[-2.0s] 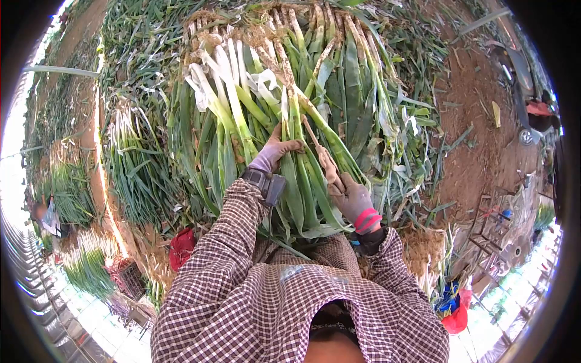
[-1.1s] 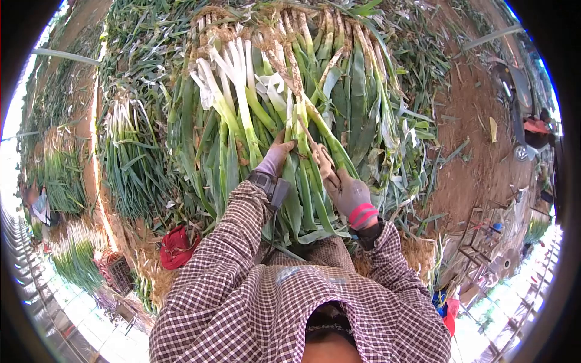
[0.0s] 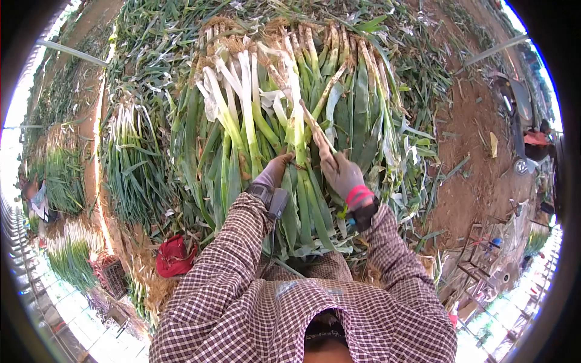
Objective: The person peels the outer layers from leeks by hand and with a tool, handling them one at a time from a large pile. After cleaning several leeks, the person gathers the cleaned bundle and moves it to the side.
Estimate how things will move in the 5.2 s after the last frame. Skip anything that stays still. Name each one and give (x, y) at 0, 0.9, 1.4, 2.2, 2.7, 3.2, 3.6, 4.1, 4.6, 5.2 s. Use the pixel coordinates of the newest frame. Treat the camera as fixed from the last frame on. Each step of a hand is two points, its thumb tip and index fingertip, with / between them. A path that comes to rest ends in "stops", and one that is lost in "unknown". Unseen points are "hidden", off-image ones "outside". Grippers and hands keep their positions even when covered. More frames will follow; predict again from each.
knife with wrapped handle: (320, 138) (335, 169) (352, 192) (313, 166) (366, 182) (358, 203) (329, 177) (288, 114) (293, 150) (359, 154)
leek with slender white stalk: (299, 143) (310, 143) (312, 145) (253, 144) (255, 140) (255, 140) (255, 140) (255, 140) hidden hidden
thick leek with broad leaves: (329, 150) (329, 150) (329, 150) (329, 150) (334, 156) (319, 157) (297, 147) (274, 141) (261, 141) (255, 138)
left hand: (292, 155)/(303, 158) (315, 161)/(294, 144) (330, 160)/(309, 151) (259, 159)/(252, 151) (349, 167)/(334, 170) (335, 168)/(325, 165) (311, 163)/(304, 160) (284, 161)/(285, 160) (265, 162)/(273, 156) (329, 109)/(321, 104)
right hand: (323, 162)/(334, 162) (338, 189)/(341, 183) (353, 218)/(359, 215) (319, 186)/(329, 186) (364, 205)/(370, 204) (363, 230)/(371, 226) (335, 200)/(343, 198) (290, 128)/(300, 128) (299, 166)/(301, 170) (358, 178)/(355, 179)

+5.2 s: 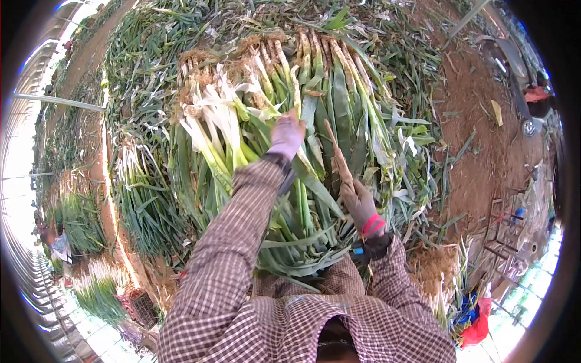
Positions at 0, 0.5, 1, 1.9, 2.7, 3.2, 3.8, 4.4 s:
knife with wrapped handle: (340, 162) (337, 176) (306, 209) (259, 132) (267, 118) (318, 154) (311, 187) (269, 141)
leek with loose outer leaf: (289, 145) (273, 153) (276, 163) (263, 161) (249, 167) (222, 156) hidden hidden
left hand: (302, 122)/(294, 118) (266, 140)/(278, 145) (277, 179)/(274, 169) (260, 175)/(259, 168) (241, 184)/(238, 175) (275, 131)/(261, 119) (272, 149)/(275, 149) (261, 165)/(262, 163)
right hand: (343, 188)/(342, 188) (344, 206)/(349, 202) (315, 235)/(327, 228) (265, 149)/(280, 148) (270, 136)/(282, 138) (322, 176)/(331, 178) (321, 212)/(332, 207) (271, 153)/(284, 153)

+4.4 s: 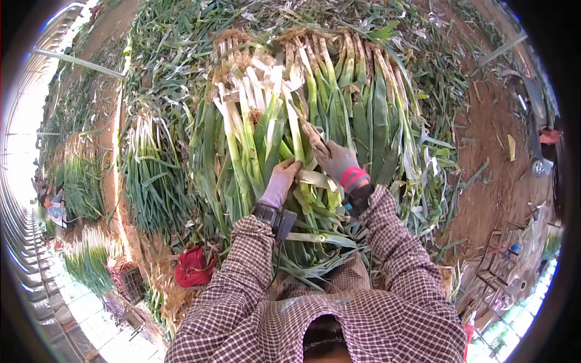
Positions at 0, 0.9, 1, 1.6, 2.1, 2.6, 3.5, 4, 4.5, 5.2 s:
knife with wrapped handle: (313, 138) (353, 151) (357, 158) (340, 139) (324, 96) (360, 123) (360, 202) (360, 195) (356, 185) (341, 102)
leek with ragged pale skin: (297, 147) (305, 118) (302, 116) (308, 130) (309, 131) (315, 139) stops
long thick leek: hidden hidden hidden (340, 98) (340, 98) (340, 98) (340, 152) stops
left hand: (300, 160)/(299, 158) (322, 113)/(313, 108) (325, 119)/(312, 112) (323, 147)/(314, 142) (321, 151)/(311, 147) (334, 124)/(332, 109) (343, 169)/(329, 158) (347, 175)/(330, 149) (349, 174)/(327, 162) (346, 174)/(332, 167)
right hand: (315, 150)/(325, 153) (355, 172)/(357, 176) (358, 179)/(362, 182) (342, 155)/(351, 157) (324, 103)/(333, 110) (361, 139)/(363, 146) (363, 229)/(374, 225) (362, 215)/(373, 217) (360, 205)/(371, 207) (342, 109)/(351, 119)

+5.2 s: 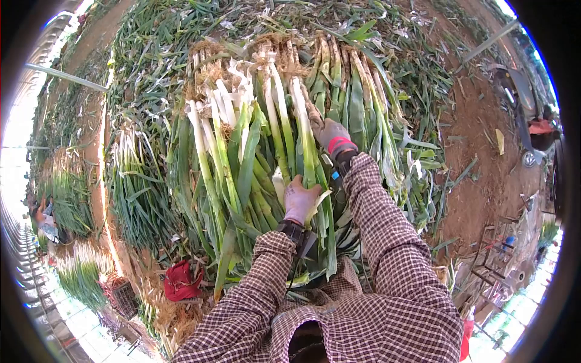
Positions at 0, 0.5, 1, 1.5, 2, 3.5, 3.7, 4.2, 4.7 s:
knife with wrapped handle: (312, 111) (326, 187) (349, 183) (338, 206) (331, 200) (321, 135) (338, 120) (323, 126) (323, 126)
long thick leek: (309, 162) (284, 176) (238, 168) (238, 168) (238, 168) (238, 168) (238, 168) hidden hidden
leek with short green top: (290, 150) (298, 143) (306, 137) (306, 166) (305, 172) (300, 160) (309, 159) hidden hidden
bundle of peeled leeks: (229, 174) (229, 174) (229, 174) (229, 174) (229, 174) (229, 174) (229, 174) (237, 166) (217, 160)
left hand: (319, 186)/(306, 180) (288, 189)/(287, 181) (320, 145)/(298, 133) (311, 174)/(301, 167) (309, 177)/(298, 170) (298, 169)/(302, 167) (307, 180)/(303, 171) (211, 147)/(198, 155) (198, 146)/(220, 144)
right hand: (313, 118)/(325, 127) (331, 210)/(340, 209) (352, 210)/(358, 208) (344, 228)/(353, 225) (339, 223)/(348, 219) (326, 153)/(338, 155) (321, 144)/(341, 131) (270, 140)/(276, 135) (223, 150)/(252, 134)

